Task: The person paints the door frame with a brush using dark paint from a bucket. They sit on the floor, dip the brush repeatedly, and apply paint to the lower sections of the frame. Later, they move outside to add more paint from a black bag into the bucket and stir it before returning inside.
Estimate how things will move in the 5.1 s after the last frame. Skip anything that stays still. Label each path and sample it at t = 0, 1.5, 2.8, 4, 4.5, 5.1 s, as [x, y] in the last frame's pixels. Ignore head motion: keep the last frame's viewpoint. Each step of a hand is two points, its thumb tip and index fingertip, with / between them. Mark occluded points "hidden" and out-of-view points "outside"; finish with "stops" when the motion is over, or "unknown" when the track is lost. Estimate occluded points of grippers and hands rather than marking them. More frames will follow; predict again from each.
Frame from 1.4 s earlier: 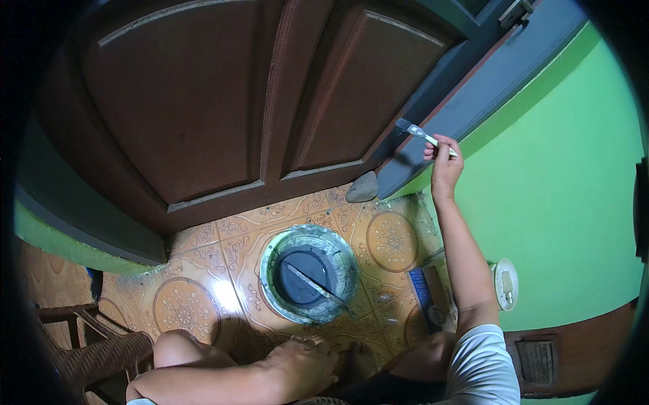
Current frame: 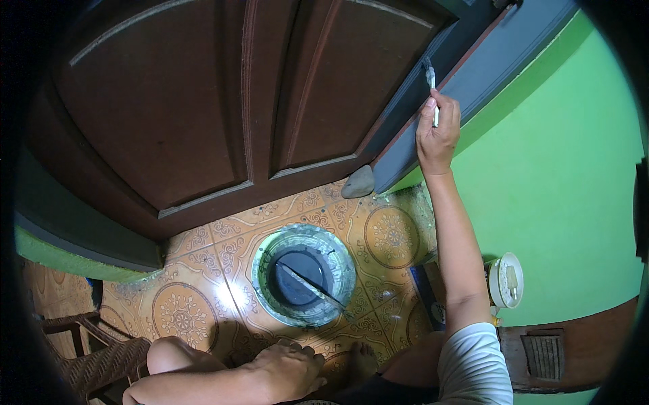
small paintbrush with white handle: [432, 89] [404, 113] [432, 60] [369, 144] [369, 160] [377, 154]
left hand: [328, 384]/[311, 367] [324, 389]/[311, 370] [317, 397]/[305, 375] [312, 392]/[302, 373] [321, 388]/[308, 370] [324, 383]/[311, 366]
right hand: [428, 103]/[431, 96] [401, 116]/[405, 111] [428, 74]/[434, 68] [362, 155]/[367, 148] [368, 163]/[371, 159] [376, 156]/[379, 154]

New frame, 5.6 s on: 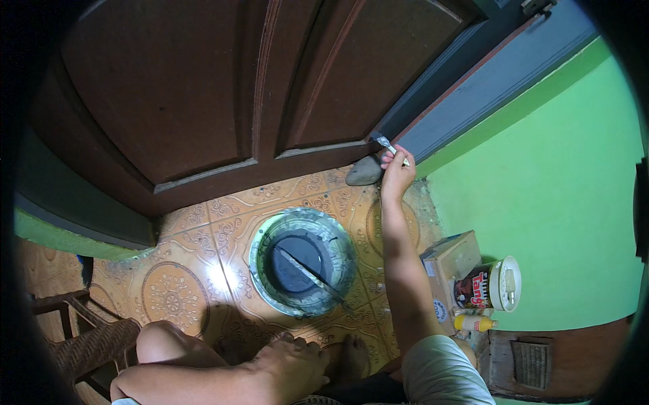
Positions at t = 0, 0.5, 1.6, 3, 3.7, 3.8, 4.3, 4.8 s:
small paintbrush with white handle: [390, 149] [407, 125] [406, 125] [395, 121] [383, 134] [379, 144] [370, 157] [295, 271]
left hand: [333, 381]/[314, 362] [337, 380]/[322, 359] [353, 384]/[331, 362] [343, 384]/[321, 362] [342, 390]/[323, 367] [344, 390]/[325, 368] [312, 386]/[306, 368] [287, 392]/[285, 380]
right hand: [400, 150]/[396, 146] [414, 142]/[410, 136] [402, 140]/[402, 141] [393, 140]/[394, 139] [384, 149]/[383, 150] [379, 156]/[378, 158] [379, 165]/[381, 166] [306, 273]/[302, 268]

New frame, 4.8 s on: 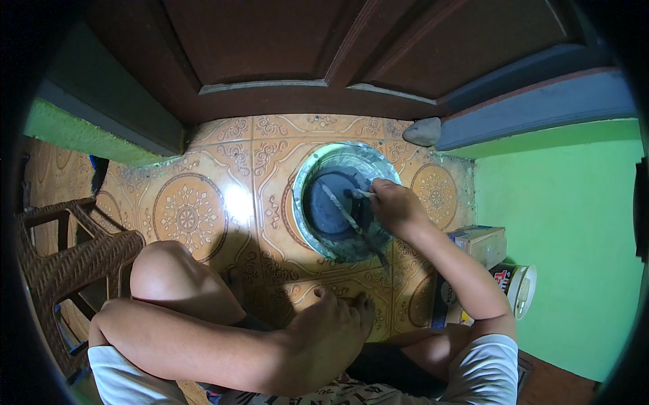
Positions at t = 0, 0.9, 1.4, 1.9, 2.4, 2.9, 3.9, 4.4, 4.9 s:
small paintbrush with white handle: [367, 193] [377, 185] [390, 188] [395, 187] [392, 190] [394, 192] [475, 132] [465, 115] [476, 100]
left hand: [341, 342]/[340, 325] [344, 349]/[347, 328] [345, 345]/[347, 326] [363, 355]/[356, 332] [355, 352]/[352, 329] [350, 352]/[350, 335] [418, 363]/[398, 329] [429, 343]/[400, 309] [416, 337]/[383, 305]
right hand: [380, 198]/[376, 192] [385, 185]/[385, 179] [403, 188]/[400, 185] [406, 189]/[404, 185] [409, 189]/[405, 189] [417, 187]/[407, 194] [478, 141]/[470, 138] [467, 118]/[460, 119] [479, 101]/[472, 99]

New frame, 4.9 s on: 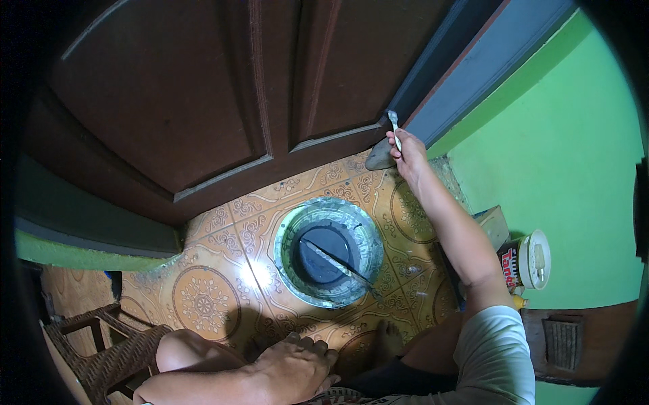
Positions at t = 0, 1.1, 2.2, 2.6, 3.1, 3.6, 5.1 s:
small paintbrush with white handle: [396, 131] [391, 137] [394, 139] [401, 124] [406, 113] [512, 66] [469, 248]
left hand: [345, 380]/[327, 357] [344, 388]/[327, 363] [348, 388]/[330, 365] [348, 390]/[327, 363] [349, 396]/[330, 372] outside/[354, 378] [545, 366]/[518, 373]
right hand: [398, 130]/[392, 131] [392, 135]/[387, 136] [393, 140]/[389, 140] [404, 132]/[402, 129] [411, 115]/[406, 114] [515, 78]/[509, 73] [483, 254]/[466, 246]

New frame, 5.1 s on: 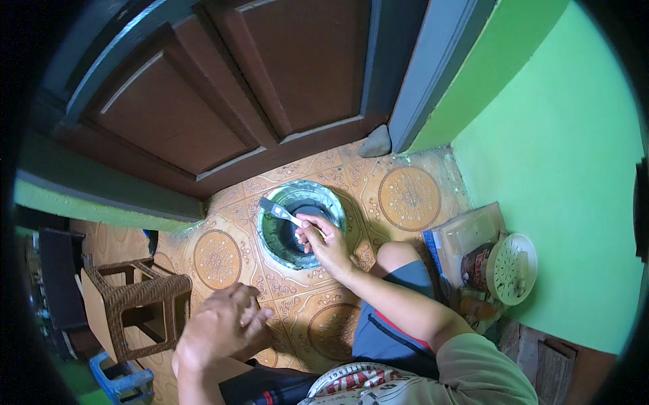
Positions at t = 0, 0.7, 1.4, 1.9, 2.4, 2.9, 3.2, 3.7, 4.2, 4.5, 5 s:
small paintbrush with white handle: [290, 217] [295, 221] [273, 223] [257, 228] [257, 225] [260, 226] [260, 229] [277, 226] [260, 220] [255, 225] [256, 235]
left hand: [270, 314]/[249, 298] [234, 331]/[224, 325] [274, 365]/[255, 360] [259, 358]/[254, 354] [239, 289]/[236, 284] [261, 282]/[259, 276] [298, 344]/[296, 337] [256, 327]/[258, 321] [226, 314]/[234, 308] [222, 326]/[229, 320] [222, 345]/[229, 338]
right hand: [302, 223]/[296, 216] [307, 221]/[299, 217] [286, 221]/[279, 219] [268, 225]/[261, 224] [268, 221]/[262, 221] [273, 221]/[266, 221] [271, 225]/[262, 225] [290, 226]/[286, 223] [260, 219]/[266, 217] [253, 226]/[259, 225] [253, 234]/[259, 233]

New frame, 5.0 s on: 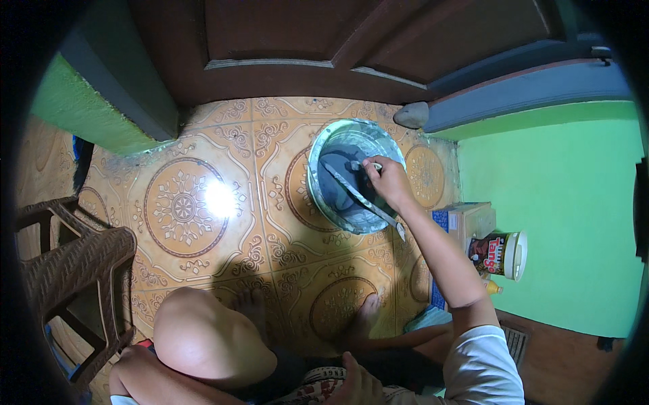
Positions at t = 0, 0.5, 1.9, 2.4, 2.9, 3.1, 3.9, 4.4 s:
small paintbrush with white handle: [363, 166] [368, 166] [503, 159] [548, 134] hidden hidden hidden hidden
left hand: [373, 388]/[378, 369] [383, 402]/[389, 381] unknown
right hand: [364, 163]/[365, 164] [367, 162]/[368, 164] [516, 159]/[502, 160] [566, 161]/[556, 151] unknown

